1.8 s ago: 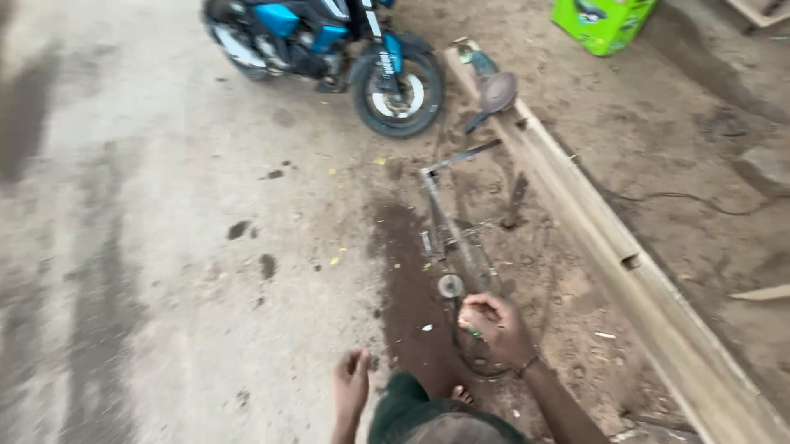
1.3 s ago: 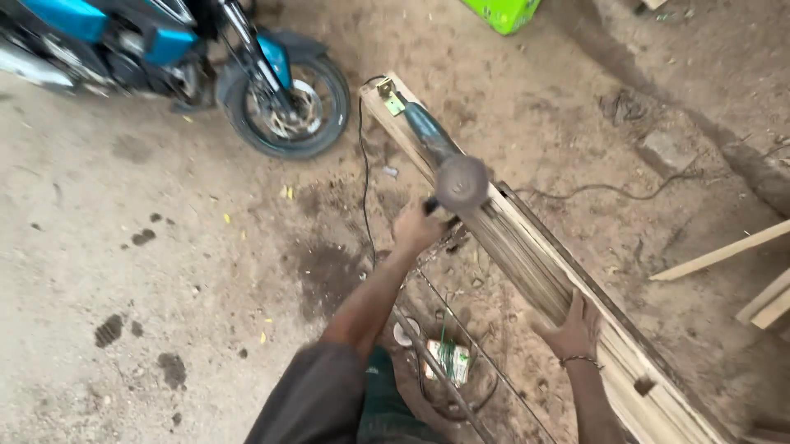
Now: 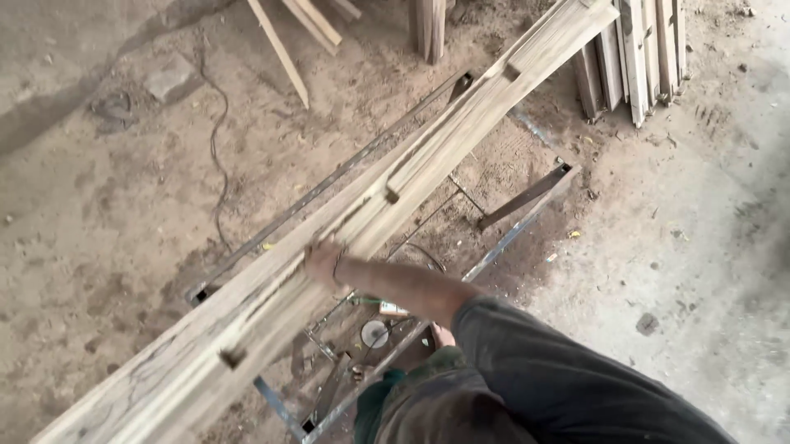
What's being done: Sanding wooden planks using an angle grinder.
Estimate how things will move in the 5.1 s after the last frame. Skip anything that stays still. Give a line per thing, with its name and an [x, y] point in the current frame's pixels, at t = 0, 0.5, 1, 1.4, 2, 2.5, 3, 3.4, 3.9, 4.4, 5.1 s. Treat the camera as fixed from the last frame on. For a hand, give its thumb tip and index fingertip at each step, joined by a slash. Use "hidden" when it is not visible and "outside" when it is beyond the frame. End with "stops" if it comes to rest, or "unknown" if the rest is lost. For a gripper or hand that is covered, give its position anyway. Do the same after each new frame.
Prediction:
angle grinder with orange disc: hidden hidden [456, 328] [594, 276] [571, 277] [540, 272] [452, 337] [326, 419] outside outside outside
notched wooden plank with metal brackets: [395, 201] [358, 185] [358, 185] [396, 182] [403, 216] [413, 259] [412, 232] stops
right hand: [343, 285]/[313, 259] [342, 335]/[311, 295] [435, 322]/[436, 331] [542, 310]/[520, 285] [536, 332]/[521, 309] [530, 316]/[510, 299] [480, 322]/[451, 297] [398, 369]/[388, 340] outside outside outside

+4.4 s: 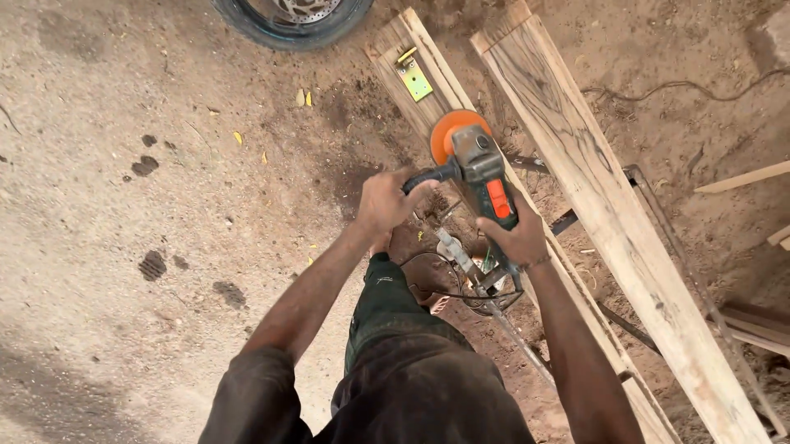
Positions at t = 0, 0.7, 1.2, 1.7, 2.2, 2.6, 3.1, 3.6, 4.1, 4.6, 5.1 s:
angle grinder with orange disc: [485, 176] [479, 169] [507, 206] [533, 266] [469, 183] [481, 211] [528, 279] [500, 238] [555, 354] [529, 267] [541, 268]
left hand: [433, 189]/[413, 190] [432, 176]/[419, 173] [468, 206]/[452, 202] [503, 258]/[485, 253] [433, 182]/[420, 175] [446, 206]/[436, 195] [501, 267]/[488, 258] [475, 231]/[466, 217] [539, 339]/[530, 327] [502, 257]/[496, 246] [519, 263]/[510, 248]
right hand: [479, 224]/[501, 185] [474, 213]/[501, 175] [498, 248]/[524, 214] [517, 302]/[538, 275] [469, 232]/[487, 193] [480, 259]/[500, 223] [514, 328]/[541, 298] [496, 292]/[519, 262] [531, 400]/[559, 375] [520, 322]/[544, 297] [527, 320]/[550, 293]

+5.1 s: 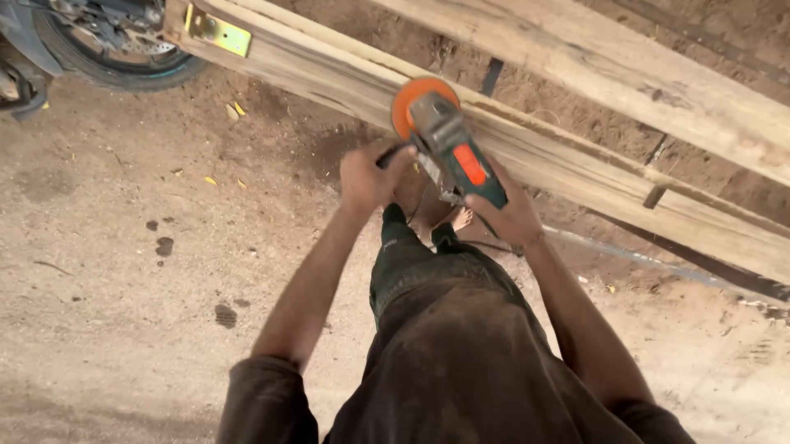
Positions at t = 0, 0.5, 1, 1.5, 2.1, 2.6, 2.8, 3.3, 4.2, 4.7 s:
angle grinder with orange disc: [453, 144] [585, 208] [534, 188] [552, 212] [475, 182] [612, 249] [650, 269] [575, 202] [571, 230] [650, 267]
left hand: [419, 157]/[408, 147] [548, 205]/[540, 191] [505, 192]/[494, 179] [516, 208]/[507, 198] [442, 193]/[432, 182] [587, 245]/[576, 234] [627, 258]/[613, 247] [545, 206]/[537, 192] [551, 231]/[541, 220] [628, 261]/[615, 249]
right hand: [472, 205]/[489, 160] [580, 263]/[604, 225] [536, 241]/[560, 202] [550, 263]/[569, 226] [494, 238]/[510, 195] [603, 301]/[627, 269] [632, 316]/[654, 288] [590, 257]/[605, 215] [587, 281]/[601, 243] [641, 316]/[661, 288]

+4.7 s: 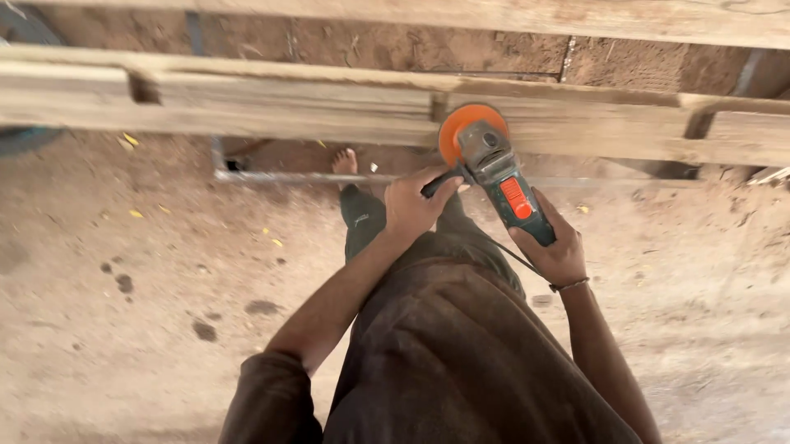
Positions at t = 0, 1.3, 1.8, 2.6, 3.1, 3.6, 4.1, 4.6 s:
angle grinder with orange disc: [501, 176] [587, 180] [432, 169] [442, 173] [538, 197] [653, 220] [585, 192] [458, 152]
left hand: [459, 181]/[450, 171] [547, 187]/[538, 177] [399, 183]/[388, 173] [407, 185]/[398, 177] [502, 207]/[490, 198] [626, 210]/[610, 198] [555, 186]/[536, 176] [424, 164]/[414, 158]
right hand: [514, 232]/[537, 192] [595, 238]/[617, 197] [459, 217]/[472, 169] [471, 221]/[483, 173] [565, 247]/[577, 200] [631, 269]/[653, 238] [582, 243]/[599, 207] [483, 206]/[496, 159]

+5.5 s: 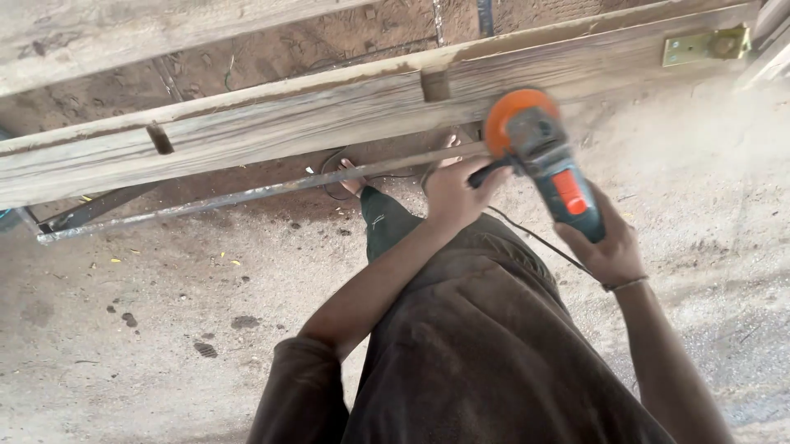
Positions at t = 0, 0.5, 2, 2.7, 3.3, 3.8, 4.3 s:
angle grinder with orange disc: [552, 166] [484, 144] [675, 138] [591, 130] [527, 161] [378, 178] [500, 201]
notched wooden plank with metal brackets: [162, 147] [162, 147] [162, 147] [162, 147] [162, 147] [162, 147] [270, 152]
left hand: [509, 170]/[498, 162] [448, 152]/[439, 145] [651, 116]/[628, 109] [564, 117]/[549, 107] [490, 153]/[473, 143] [324, 198]/[317, 186] [306, 177]/[271, 111]
right hand: [559, 227]/[587, 181] [513, 201]/[538, 150] [650, 201]/[671, 171] [586, 195]/[608, 156] [527, 221]/[549, 181] [403, 210]/[408, 185] [468, 243]/[480, 220]

